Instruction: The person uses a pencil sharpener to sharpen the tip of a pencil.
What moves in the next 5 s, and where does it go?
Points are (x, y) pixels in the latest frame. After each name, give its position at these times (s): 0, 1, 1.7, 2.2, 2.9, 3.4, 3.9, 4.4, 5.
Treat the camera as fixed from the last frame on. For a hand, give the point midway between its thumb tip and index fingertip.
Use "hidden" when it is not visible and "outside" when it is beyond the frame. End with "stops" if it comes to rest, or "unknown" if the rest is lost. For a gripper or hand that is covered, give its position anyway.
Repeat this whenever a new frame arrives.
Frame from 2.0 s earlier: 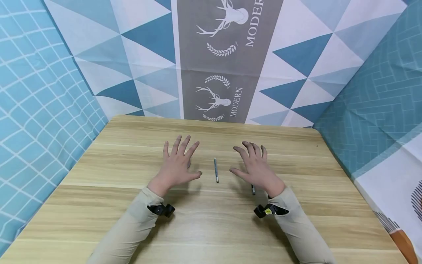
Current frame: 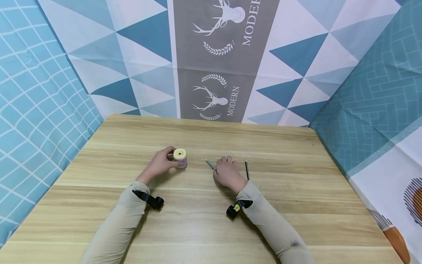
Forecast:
purple pencil sharpener with yellow cap: (181, 158) (183, 152) (193, 158) (201, 165) (203, 166) (204, 166) (204, 169) (202, 168) (206, 171)
short teal striped pencil: (214, 167) (222, 147) (224, 156) (223, 165) (220, 167) (220, 166) (218, 169) (217, 168) (220, 172)
left hand: (177, 159) (178, 155) (192, 158) (200, 166) (202, 167) (202, 165) (203, 167) (202, 168) (203, 171)
right hand: (213, 172) (226, 150) (229, 158) (228, 166) (221, 168) (219, 168) (214, 171) stops

